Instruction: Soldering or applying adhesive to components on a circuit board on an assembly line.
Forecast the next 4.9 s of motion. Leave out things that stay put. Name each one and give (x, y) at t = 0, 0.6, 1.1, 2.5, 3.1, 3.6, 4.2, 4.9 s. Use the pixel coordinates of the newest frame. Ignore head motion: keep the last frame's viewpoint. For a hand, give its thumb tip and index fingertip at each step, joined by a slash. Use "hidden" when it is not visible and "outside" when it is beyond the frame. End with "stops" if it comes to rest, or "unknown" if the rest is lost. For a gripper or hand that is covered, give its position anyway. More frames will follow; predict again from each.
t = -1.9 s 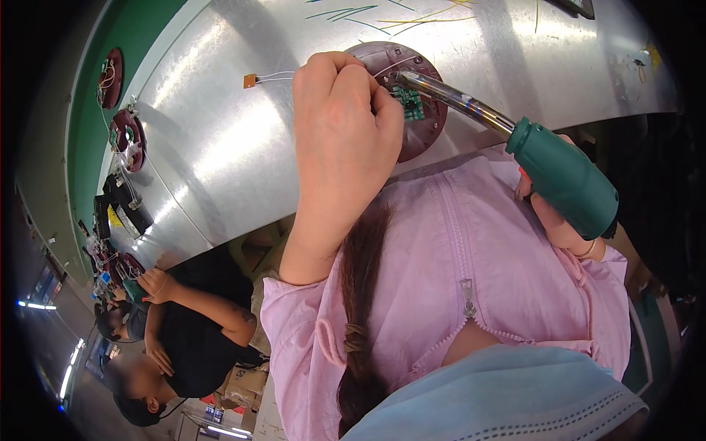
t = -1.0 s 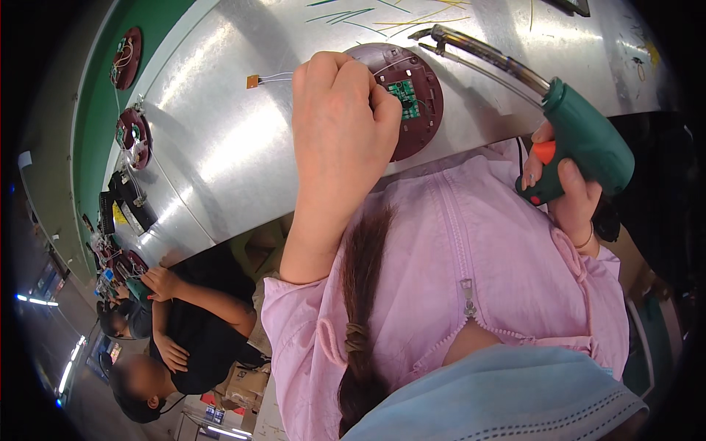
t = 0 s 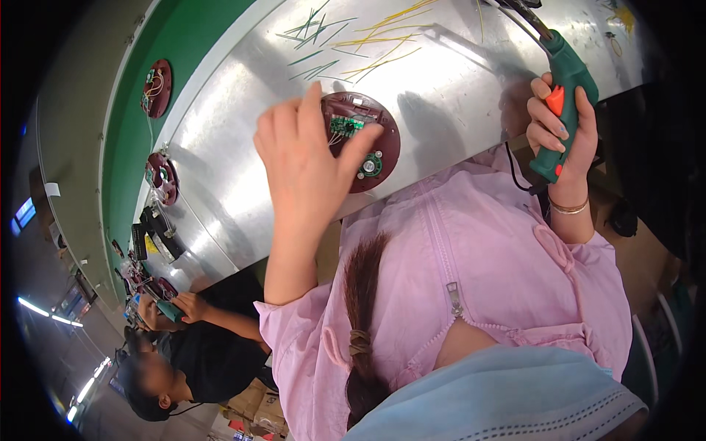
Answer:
green soldering gun: (565, 68) (554, 59) (556, 56) (535, 41) (525, 50) (528, 66) (524, 68) (490, 75)
pair of short yellow wires: hidden hidden (371, 40) (351, 55) (412, 86) (425, 95) (430, 101) (417, 126)
left hand: (364, 127)/(321, 83) (362, 69)/(366, 26) (346, 35)/(341, 33) (333, 52)/(325, 48) (396, 108)/(387, 104) (401, 113)/(399, 111) (387, 133)/(380, 127) (409, 148)/(413, 140)
right hand: (580, 91)/(547, 78) (568, 81)/(534, 71) (572, 79)/(535, 65) (504, 66)/(492, 30) (452, 83)/(460, 38) (448, 104)/(458, 53) (442, 108)/(453, 58) (430, 131)/(429, 83)

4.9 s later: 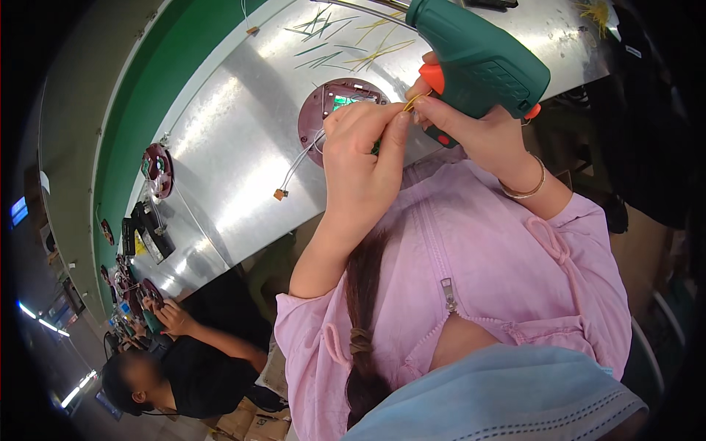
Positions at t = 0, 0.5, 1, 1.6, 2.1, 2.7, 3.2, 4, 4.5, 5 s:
green soldering gun: (472, 53) (472, 58) (451, 62) (443, 62) (500, 141) (491, 152) (496, 147) (499, 143) (494, 145) (502, 130)
pair of short yellow wires: (411, 101) (408, 106) (371, 134) (339, 130) stops
left hand: (406, 120)/(408, 115) (400, 122)/(405, 119) (367, 148)/(372, 148) (337, 142)/(335, 139) stops
right hand: (424, 105)/(421, 64) (423, 106)/(420, 67) (413, 112)/(407, 81) (425, 93)/(407, 80) (478, 168)/(468, 142) (473, 175)/(462, 153) (476, 177)/(468, 151) (480, 176)/(471, 147) (476, 176)/(469, 151) (484, 164)/(472, 146)

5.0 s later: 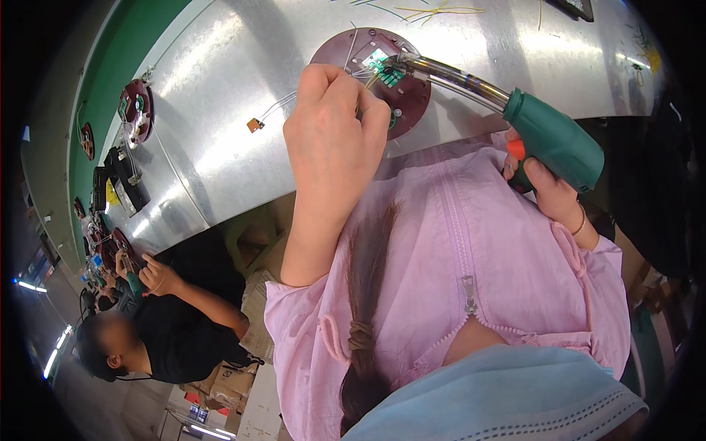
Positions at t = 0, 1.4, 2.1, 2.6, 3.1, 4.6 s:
green soldering gun: (546, 132) (561, 126) (535, 147) (538, 148) (542, 137) (562, 74)
pair of short yellow wires: (371, 80) (372, 87) (369, 81) (368, 83) (368, 83) (361, 92)
left hand: (365, 96)/(359, 96) (372, 106)/(371, 100) (367, 102)/(362, 103) (368, 103)/(362, 104) (367, 102)/(361, 102) (329, 55)/(324, 48)
right hand: (518, 161)/(510, 138) (540, 155)/(528, 120) (506, 169)/(506, 145) (509, 167)/(509, 141) (509, 165)/(506, 148) (564, 93)/(525, 81)

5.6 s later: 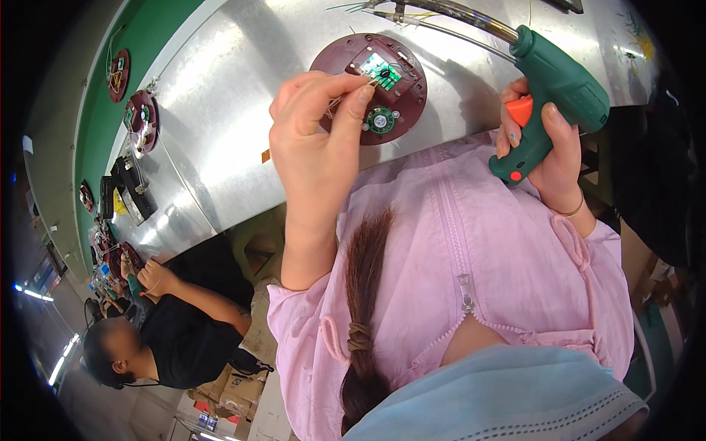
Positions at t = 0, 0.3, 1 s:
green soldering gun: (554, 75) (551, 121) (536, 142)
right hand: (552, 106)/(513, 87) (528, 149)/(514, 119) (512, 167)/(504, 135)

